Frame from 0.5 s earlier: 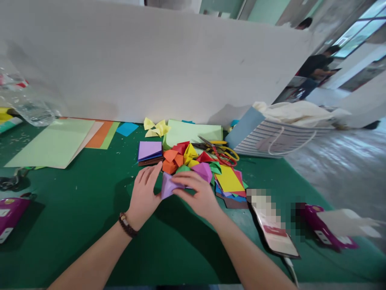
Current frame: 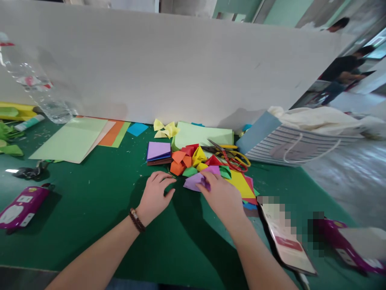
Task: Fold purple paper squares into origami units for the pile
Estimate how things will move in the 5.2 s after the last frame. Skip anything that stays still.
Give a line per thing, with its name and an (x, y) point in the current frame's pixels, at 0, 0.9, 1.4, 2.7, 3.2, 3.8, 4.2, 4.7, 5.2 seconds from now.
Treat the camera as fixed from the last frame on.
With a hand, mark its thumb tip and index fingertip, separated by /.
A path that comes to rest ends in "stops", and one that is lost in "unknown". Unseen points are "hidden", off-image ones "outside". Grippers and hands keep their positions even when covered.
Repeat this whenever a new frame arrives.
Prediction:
light purple paper square: (159, 150) (158, 148) (154, 151) (167, 208) (167, 204) (169, 206) (171, 215) (172, 209) (173, 210)
left hand: (172, 189)/(177, 183) (155, 157)/(159, 154) (142, 150)/(143, 149) (154, 184)/(156, 178) (159, 169)/(162, 164) (161, 223)/(162, 225) (164, 224)/(158, 226) (160, 222)/(170, 213) (162, 220)/(170, 212)
right hand: (199, 183)/(201, 174) (202, 174)/(199, 176) (196, 178)/(192, 177) (178, 210)/(176, 212) (181, 209)/(177, 210) (177, 202)/(179, 206) (173, 202)/(176, 204) (174, 197)/(176, 202) (173, 197)/(177, 202)

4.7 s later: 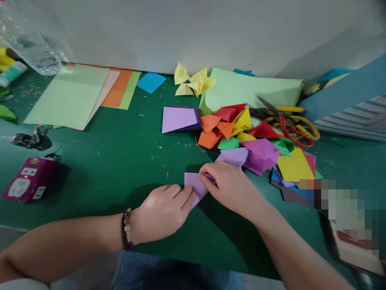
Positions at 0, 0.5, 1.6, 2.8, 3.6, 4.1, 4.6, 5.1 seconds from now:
left hand: (186, 206)/(197, 195) (188, 204)/(196, 193) (190, 202)/(194, 195) (191, 207)/(189, 197) (190, 207)/(187, 201) (187, 202)/(193, 197) (199, 230)/(192, 201) (203, 230)/(193, 204)
right hand: (201, 174)/(203, 180) (199, 174)/(204, 179) (197, 176)/(204, 180) (191, 203)/(192, 201) (188, 209)/(190, 203) (204, 200)/(208, 195) (203, 180)/(204, 172) (194, 171)/(199, 167)

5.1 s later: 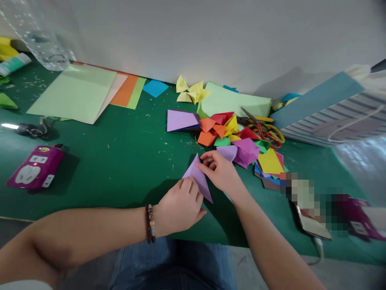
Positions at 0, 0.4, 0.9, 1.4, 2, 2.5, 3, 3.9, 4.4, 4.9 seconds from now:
left hand: (206, 212)/(196, 192) (205, 206)/(196, 191) (204, 204)/(197, 188) (203, 204)/(197, 188) (203, 202)/(196, 191) (203, 201)/(195, 190) stops
right hand: (196, 164)/(200, 160) (205, 176)/(206, 173) (203, 165)/(207, 166) (201, 153)/(205, 156) (201, 155)/(199, 157) (202, 166)/(201, 169) (208, 178)/(205, 183) (214, 197)/(210, 199) (220, 207)/(216, 207) (216, 205)/(215, 207)

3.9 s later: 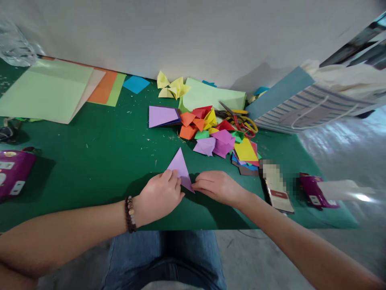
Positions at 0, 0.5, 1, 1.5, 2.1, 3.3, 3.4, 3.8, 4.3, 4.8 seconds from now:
light purple paper square: (180, 169) (180, 170) (179, 169) (181, 166) (191, 174) (195, 185) (195, 185) (194, 185) (197, 180) (196, 186)
left hand: (184, 192)/(179, 183) (184, 192)/(177, 185) (183, 191)/(177, 186) (186, 190)/(189, 185) (181, 186)/(188, 176) (187, 185)/(194, 167) (186, 184)/(194, 168) (185, 184)/(192, 171) (186, 185)/(196, 166) (181, 189)/(183, 192)
right hand: (195, 189)/(192, 191) (200, 197)/(197, 197) (197, 195)/(196, 197) (194, 183)/(188, 173) (204, 186)/(196, 179) (210, 191)/(205, 183) (210, 192)/(205, 184) (210, 196)/(206, 182) (216, 193)/(209, 187) (215, 196)/(201, 190)

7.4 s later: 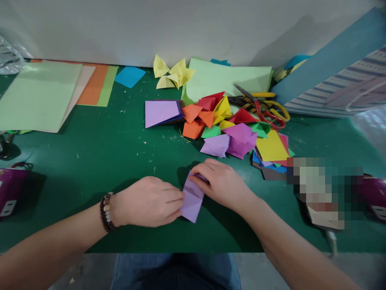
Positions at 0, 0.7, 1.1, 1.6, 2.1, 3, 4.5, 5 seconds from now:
light purple paper square: (194, 198) (193, 194) (191, 195) (191, 194) (191, 194) (193, 193) (194, 192) (196, 186)
left hand: (184, 214)/(184, 207) (190, 234)/(192, 211) (201, 241)/(201, 216) (203, 242)/(203, 217) (203, 244)/(204, 218) (201, 242)/(202, 219) (201, 232)/(202, 212) (190, 208)/(196, 199)

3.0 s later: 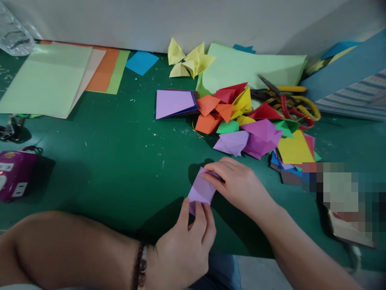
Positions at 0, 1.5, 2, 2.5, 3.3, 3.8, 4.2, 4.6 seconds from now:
light purple paper square: (202, 190) (203, 188) (205, 183) stops
left hand: (208, 241)/(209, 217) (209, 231)/(211, 210) (198, 205)/(204, 196) (195, 204)/(198, 198) (196, 206)/(199, 201) (194, 205)/(199, 200) (194, 204)/(195, 201) (194, 203)/(195, 202)
right hand: (204, 173)/(204, 174) (206, 169)/(203, 166) (206, 169)/(203, 170) (227, 196)/(222, 192) (221, 194)/(219, 193) (221, 190)/(220, 191) (229, 177)/(225, 176) (222, 180)/(219, 182)

